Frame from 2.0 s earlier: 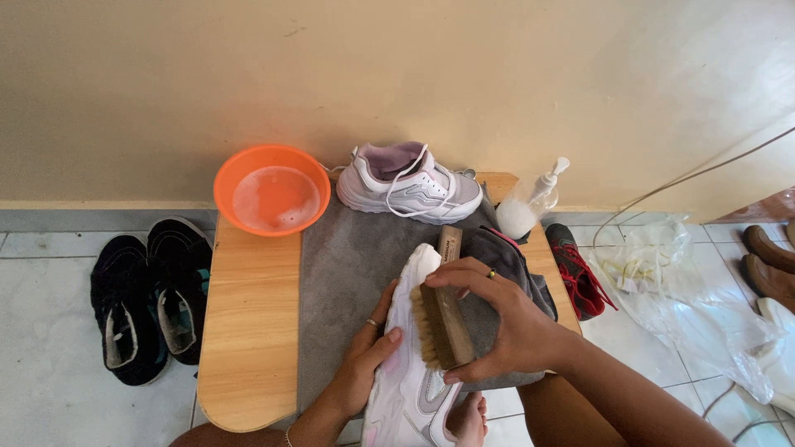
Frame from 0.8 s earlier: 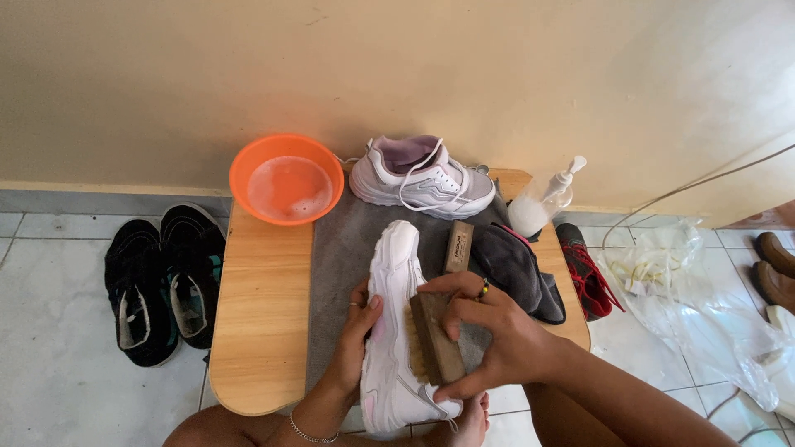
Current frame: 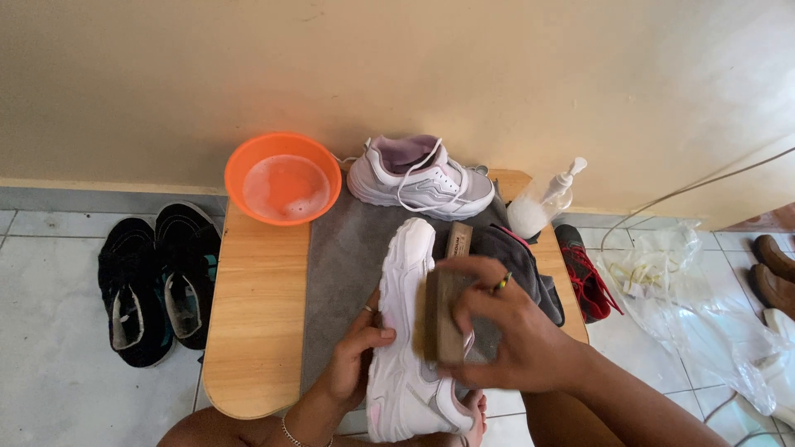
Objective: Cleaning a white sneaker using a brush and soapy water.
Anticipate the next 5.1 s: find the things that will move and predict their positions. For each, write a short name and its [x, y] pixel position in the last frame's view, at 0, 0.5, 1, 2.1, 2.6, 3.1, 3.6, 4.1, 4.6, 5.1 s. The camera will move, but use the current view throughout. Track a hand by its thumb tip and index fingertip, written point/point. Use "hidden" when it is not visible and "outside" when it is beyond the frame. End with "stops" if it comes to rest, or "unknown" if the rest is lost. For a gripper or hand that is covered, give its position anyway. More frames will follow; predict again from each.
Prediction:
white sneaker without laces: [402, 335] [405, 328] [405, 320] [400, 314] [411, 311] [405, 316] [413, 317] [369, 298] [384, 300] [406, 321]
wooden scrub brush with tan bristles: [440, 318] [447, 302] [440, 383] [443, 303] [451, 397] [442, 334] [436, 408] [409, 398] [445, 399] [466, 316]
left hand: [387, 342]/[396, 283] [396, 335]/[394, 271] [389, 342]/[387, 282] [389, 326]/[381, 269] [392, 334]/[383, 267] [390, 321]/[387, 272] [391, 324]/[391, 273] [332, 302]/[340, 258] [358, 320]/[360, 264] [376, 350]/[384, 275]
right hand: [449, 376]/[479, 341] [457, 352]/[472, 313] [456, 435]/[475, 389] [447, 358]/[474, 320] [483, 444]/[473, 402] [448, 385]/[458, 343] [467, 445]/[455, 417] [424, 434]/[429, 426] [458, 437]/[455, 408] [478, 370]/[500, 330]

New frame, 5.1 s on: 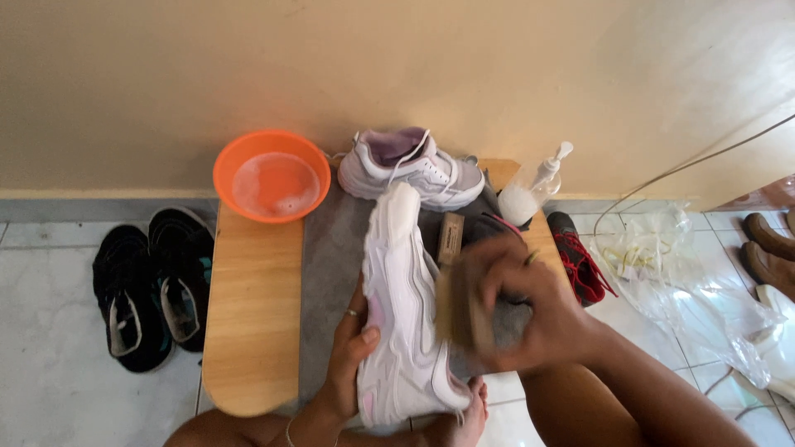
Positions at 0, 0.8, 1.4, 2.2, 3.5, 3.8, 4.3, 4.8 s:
white sneaker without laces: [404, 313] [439, 338] [438, 336] [438, 334] [450, 344] [447, 340] [438, 335] [432, 337]
wooden scrub brush with tan bristles: [462, 305] [494, 234] [495, 230] [490, 243] [503, 228] [495, 234] [471, 248] [467, 303]
left hand: [375, 341]/[381, 268] [401, 368]/[419, 286] [403, 366]/[417, 289] [398, 368]/[413, 287] [417, 373]/[430, 293] [417, 368]/[426, 286] [409, 358]/[414, 280] [410, 361]/[416, 281]
right hand: [476, 357]/[496, 317] [482, 281]/[520, 258] [487, 267]/[523, 250] [487, 285]/[521, 259] [492, 259]/[529, 221] [482, 272]/[518, 231] [474, 294]/[494, 254] [484, 363]/[501, 312]

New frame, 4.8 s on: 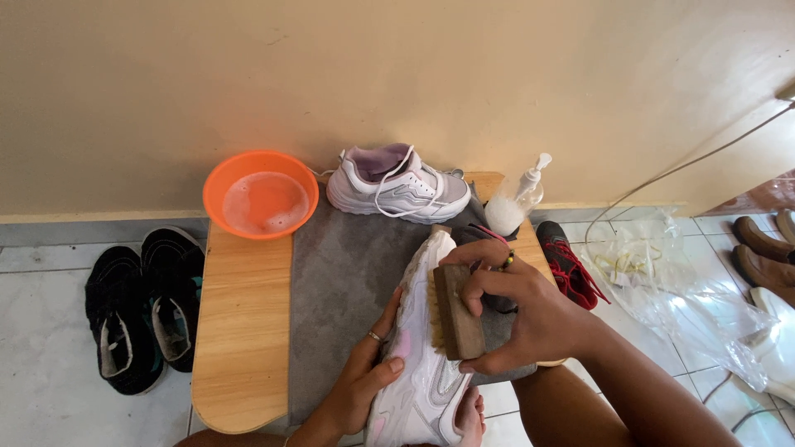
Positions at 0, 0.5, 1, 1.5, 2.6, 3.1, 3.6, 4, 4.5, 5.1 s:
white sneaker without laces: [422, 348] [411, 337] [410, 337] [400, 328] [404, 332] [415, 336] [383, 301] [388, 314] [377, 309] [399, 328]
wooden scrub brush with tan bristles: [455, 312] [442, 316] [442, 292] [429, 317] [437, 296] [444, 281] [466, 402] [440, 345] [441, 390] [450, 314]
left hand: [401, 373]/[404, 292] [392, 358]/[391, 284] [392, 357]/[392, 281] [382, 347]/[380, 277] [383, 353]/[377, 284] [394, 356]/[384, 285] [370, 333]/[331, 278] [374, 345]/[352, 276] [356, 337]/[343, 280] [378, 360]/[374, 279]
right hand: [474, 371]/[488, 320] [461, 366]/[479, 333] [454, 338]/[476, 315] [446, 363]/[456, 329] [451, 343]/[477, 313] [445, 330]/[480, 306] [497, 424]/[504, 415] [460, 402]/[468, 359] [450, 426]/[461, 406] [463, 367]/[489, 331]

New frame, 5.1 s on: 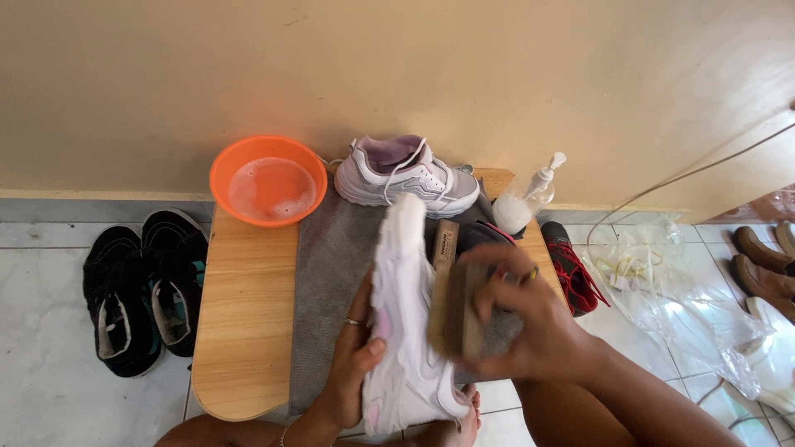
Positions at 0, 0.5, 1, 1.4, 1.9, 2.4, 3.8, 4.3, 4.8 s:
white sneaker without laces: [405, 320] [415, 325] [419, 332] [408, 320] [396, 315] [379, 297] [387, 291] [406, 311] [382, 294]
wooden scrub brush with tan bristles: [457, 309] [459, 361] [455, 320] [466, 386] [504, 254] [474, 291] stops
dark gray cloth with pink trim: [493, 248] [493, 248] [493, 248] [493, 248] [493, 248] [504, 258] [431, 355] [497, 290] [430, 348]
left hand: [384, 351]/[381, 270] [401, 349]/[395, 279] [406, 352]/[401, 280] [392, 345]/[383, 273] [365, 344]/[367, 269] [353, 326]/[344, 254] [367, 331]/[350, 261] [376, 348]/[372, 268] [368, 332]/[344, 268]
right hand: [468, 362]/[497, 328] [487, 412]/[487, 375] [471, 368]/[479, 336] [492, 431]/[492, 389] [488, 296]/[519, 273] [487, 293]/[492, 256] [435, 402]/[401, 364] [508, 337]/[499, 280] [437, 400]/[411, 365]

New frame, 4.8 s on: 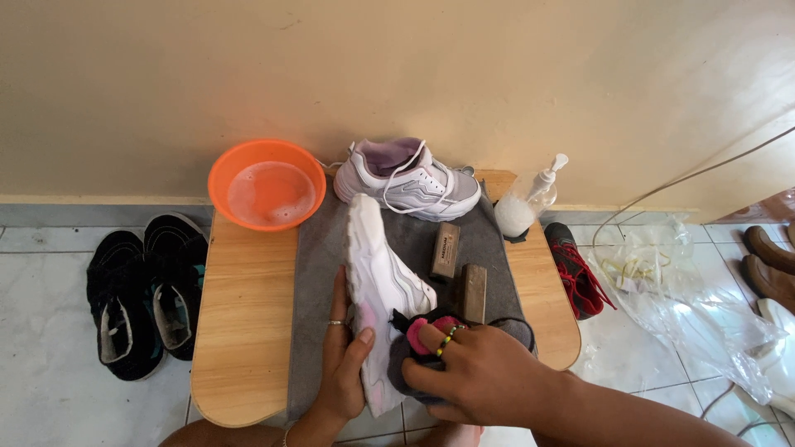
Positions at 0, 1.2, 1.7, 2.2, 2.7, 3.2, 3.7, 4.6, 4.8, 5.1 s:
white sneaker without laces: [383, 298] [408, 311] [401, 320] [401, 319] [416, 325] [434, 338] [446, 347] [393, 328] [431, 320] [409, 302]
dark gray cloth with pink trim: [429, 354] [444, 387] [515, 249] [495, 263] stops
left hand: [369, 336]/[345, 272] [388, 340]/[375, 274] [369, 356]/[370, 280] [366, 372]/[370, 284] [388, 386]/[369, 294] [409, 406]/[407, 308] [410, 419]/[423, 325] [398, 396]/[329, 354] [403, 363]/[367, 338] [391, 341]/[401, 330]
right hand: [439, 405]/[412, 369] [444, 421]/[431, 412] [505, 274]/[514, 234] [471, 331]/[445, 284] [440, 387]/[431, 283] [443, 351]/[452, 289] [481, 303]/[481, 323] [491, 310]/[447, 300] [502, 316]/[454, 260] [469, 355]/[470, 247]

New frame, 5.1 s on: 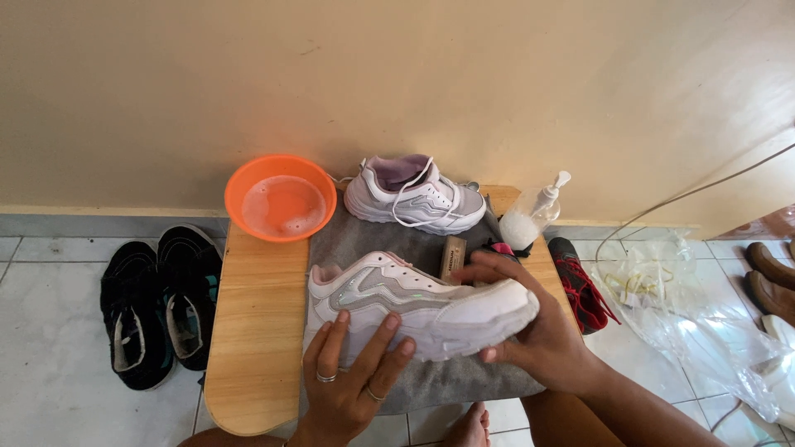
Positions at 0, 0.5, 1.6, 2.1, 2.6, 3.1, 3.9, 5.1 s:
white sneaker without laces: [416, 310] [444, 315] [369, 306] [384, 309] [387, 309] [397, 313] [401, 321] [380, 317]
wooden scrub brush with tan bristles: [477, 303] [477, 303] [477, 303] [477, 303] [477, 303] [476, 308] [468, 264] [257, 214]
dark gray cloth with pink trim: [497, 255] [497, 255] [497, 255] [505, 289] [528, 285] [514, 279] stops
left hand: [397, 349]/[409, 338] [325, 326]/[347, 288] [350, 372]/[343, 335] [369, 374]/[365, 345] [368, 362]/[359, 341] [370, 355]/[370, 331] [358, 345]/[360, 351] [348, 332]/[353, 342]
right hand: [476, 362]/[477, 256] [526, 337]/[523, 276] [481, 348]/[478, 266] [524, 327]/[500, 270] [527, 305]/[531, 252] [492, 348]/[478, 277] [521, 283]/[489, 243] [277, 222]/[302, 205]

